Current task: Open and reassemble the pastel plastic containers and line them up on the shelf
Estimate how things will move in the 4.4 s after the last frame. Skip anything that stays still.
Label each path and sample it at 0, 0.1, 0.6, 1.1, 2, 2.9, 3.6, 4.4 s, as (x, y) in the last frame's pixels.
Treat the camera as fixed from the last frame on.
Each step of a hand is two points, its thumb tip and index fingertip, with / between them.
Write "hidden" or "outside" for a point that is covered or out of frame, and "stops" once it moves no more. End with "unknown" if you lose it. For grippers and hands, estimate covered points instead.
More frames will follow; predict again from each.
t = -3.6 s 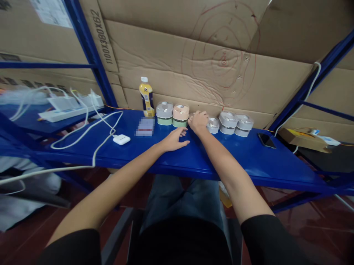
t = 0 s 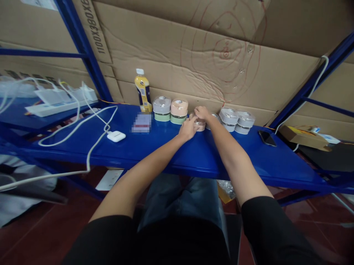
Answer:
peach plastic container: (179, 107) (179, 107) (179, 107) (179, 107) (181, 104) (194, 136) (195, 133) (195, 133)
left hand: (197, 128)/(200, 119) (197, 128)/(199, 119) (197, 128)/(198, 117) (194, 131)/(193, 124) (196, 138)/(193, 132) (192, 147)/(192, 125) (190, 137)/(192, 135) (196, 142)/(190, 120)
right hand: (195, 110)/(194, 113) (195, 110)/(194, 113) (198, 111)/(197, 114) (197, 106)/(198, 108) (174, 102)/(184, 102) (197, 150)/(192, 128) (211, 133)/(211, 125) (200, 140)/(198, 122)

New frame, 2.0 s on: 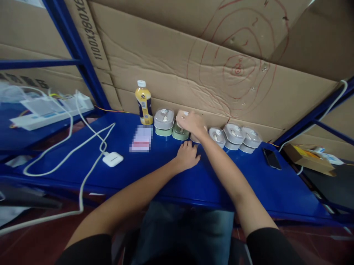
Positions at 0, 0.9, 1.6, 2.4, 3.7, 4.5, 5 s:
peach plastic container: (185, 119) (197, 157) (198, 154) (199, 155) (199, 158) (216, 129) (217, 132)
green plastic container: (180, 132) (180, 132) (180, 132) (180, 132) (180, 132) (182, 129) (181, 141)
left hand: (198, 156)/(196, 148) (195, 170)/(195, 144) (194, 159)/(195, 155) (199, 165)/(193, 139) (196, 170)/(195, 142) (189, 142)/(191, 130) (189, 150)/(183, 139)
right hand: (177, 118)/(188, 116) (200, 174)/(195, 148) (215, 154)/(215, 143) (204, 164)/(203, 142) (199, 170)/(196, 147) (210, 133)/(220, 124) (209, 131)/(220, 124)

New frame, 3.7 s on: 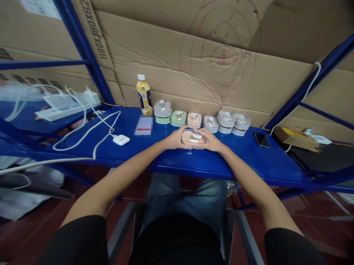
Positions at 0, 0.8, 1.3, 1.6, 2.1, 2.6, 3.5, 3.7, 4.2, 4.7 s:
peach plastic container: (194, 138) (209, 114) (209, 116) (212, 117) stops
green plastic container: (179, 118) (179, 117) (178, 126) (191, 137) (194, 138) (181, 127) (196, 139) (195, 139) (195, 140) (196, 127)
left hand: (192, 149)/(190, 127) (185, 128)/(187, 117) (185, 134)/(179, 125) (190, 147)/(194, 129) (192, 147)/(195, 138) (182, 132)/(180, 129) (196, 150)/(193, 125) (196, 151)/(192, 125) (195, 152)/(195, 130) unknown
right hand: (194, 147)/(191, 130) (204, 118)/(212, 110) (203, 116)/(212, 110) (189, 141)/(190, 125) (206, 129)/(207, 125) (207, 139)/(210, 130) (193, 147)/(192, 131) (192, 148)/(192, 131) (192, 148)/(191, 132) (221, 119)/(211, 119)

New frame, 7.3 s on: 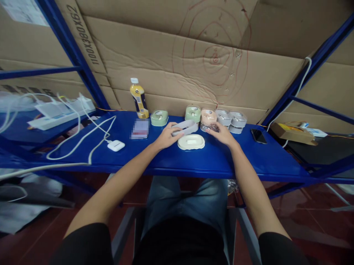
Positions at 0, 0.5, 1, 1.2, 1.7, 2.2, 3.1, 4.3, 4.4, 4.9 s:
grey plastic container: (185, 128) (188, 132) (193, 137) (192, 137) (192, 139) (171, 115) (176, 120) stops
left hand: (184, 135)/(183, 132) (187, 141)/(185, 125) (194, 150)/(191, 125) (195, 150)/(191, 124) (192, 149)/(191, 130) (176, 120)/(162, 112) (165, 117)/(157, 111) (183, 118)/(172, 111) (183, 118)/(173, 112) (183, 124)/(177, 114)
right hand: (205, 131)/(208, 126) (202, 135)/(205, 123) (190, 148)/(187, 130) (189, 148)/(186, 130) (190, 149)/(190, 129) (207, 123)/(203, 122) (204, 126)/(199, 130) (200, 127)/(199, 134) stops

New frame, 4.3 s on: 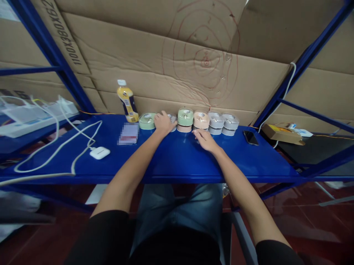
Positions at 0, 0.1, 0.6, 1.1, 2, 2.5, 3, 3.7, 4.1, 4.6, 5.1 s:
green plastic container: (147, 121) (147, 121) (147, 121) (147, 121) (147, 121) (147, 121) (150, 120) (179, 127) (186, 144) (184, 142) (179, 131)
left hand: (176, 122)/(164, 114) (175, 121)/(165, 115) (175, 127)/(169, 117) (175, 125)/(170, 116) (176, 125)/(170, 117) (176, 128)/(165, 115) (160, 119)/(150, 112) (177, 135)/(176, 118) (184, 156)/(188, 134) (182, 150)/(185, 140) (176, 137)/(177, 136)
right hand: (193, 131)/(192, 137) (193, 131)/(192, 137) (193, 131)/(191, 137) (192, 131)/(191, 138) (191, 132)/(191, 139) (191, 133)/(191, 139) (191, 133)/(191, 139) (187, 140)/(191, 124) (183, 155)/(182, 134) (194, 143)/(196, 134) (198, 135)/(201, 128)

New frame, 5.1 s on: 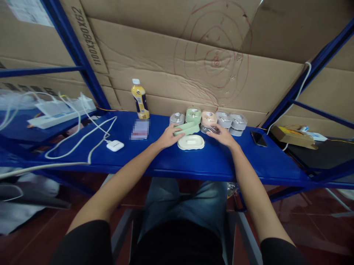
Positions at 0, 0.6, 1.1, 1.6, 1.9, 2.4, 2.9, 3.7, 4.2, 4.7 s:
peach plastic container: (192, 127) (192, 127) (192, 127) (192, 127) (192, 127) (192, 127) (192, 127) (182, 126) (179, 125) (178, 125)
peach plastic container: (209, 118) (209, 118) (209, 118) (209, 118) (209, 118) (209, 118) (209, 118) (198, 117) (194, 117) (194, 116)
green plastic container: (193, 115) (193, 115) (193, 115) (193, 115) (193, 115) (193, 115) (193, 115) (183, 115) (179, 114) (179, 114)
grey plastic container: (177, 119) (177, 119) (177, 119) (177, 119) (177, 119) (177, 119) (185, 125) (174, 124) (170, 123) (171, 123)
green plastic container: (187, 129) (191, 138) (196, 141) (194, 142) (186, 118) (176, 113) (178, 113) (167, 112) (163, 112) (164, 112)
grey plastic container: (208, 130) (208, 130) (208, 130) (208, 130) (208, 130) (208, 130) (208, 130) (198, 129) (194, 128) (193, 128)
grey plastic container: (223, 119) (223, 119) (223, 119) (223, 119) (223, 119) (223, 119) (223, 119) (214, 118) (210, 118) (210, 118)
grey plastic container: (223, 130) (223, 130) (223, 130) (223, 130) (223, 130) (223, 130) (223, 130) (212, 129) (208, 128) (208, 129)
grey plastic container: (238, 121) (238, 121) (238, 121) (238, 121) (238, 121) (238, 120) (237, 121) (227, 119) (223, 119) (224, 119)
grey plastic container: (236, 132) (236, 132) (236, 132) (236, 132) (236, 132) (234, 131) (232, 131) (223, 130) (219, 129) (219, 130)
left hand: (185, 135)/(185, 134) (190, 143)/(190, 132) (194, 152)/(195, 127) (192, 153)/(195, 131) (185, 129)/(176, 112) (180, 116)/(167, 108) (182, 116)/(174, 108) (171, 117)/(160, 107) (170, 114)/(157, 107) (169, 116)/(157, 106)
right hand: (205, 134)/(208, 127) (205, 135)/(208, 125) (193, 151)/(190, 133) (190, 151)/(189, 133) (212, 124)/(211, 118) (236, 122)/(244, 119) (232, 126)/(244, 118) (221, 128)/(233, 116) (217, 128)/(229, 117) (218, 126)/(229, 117)

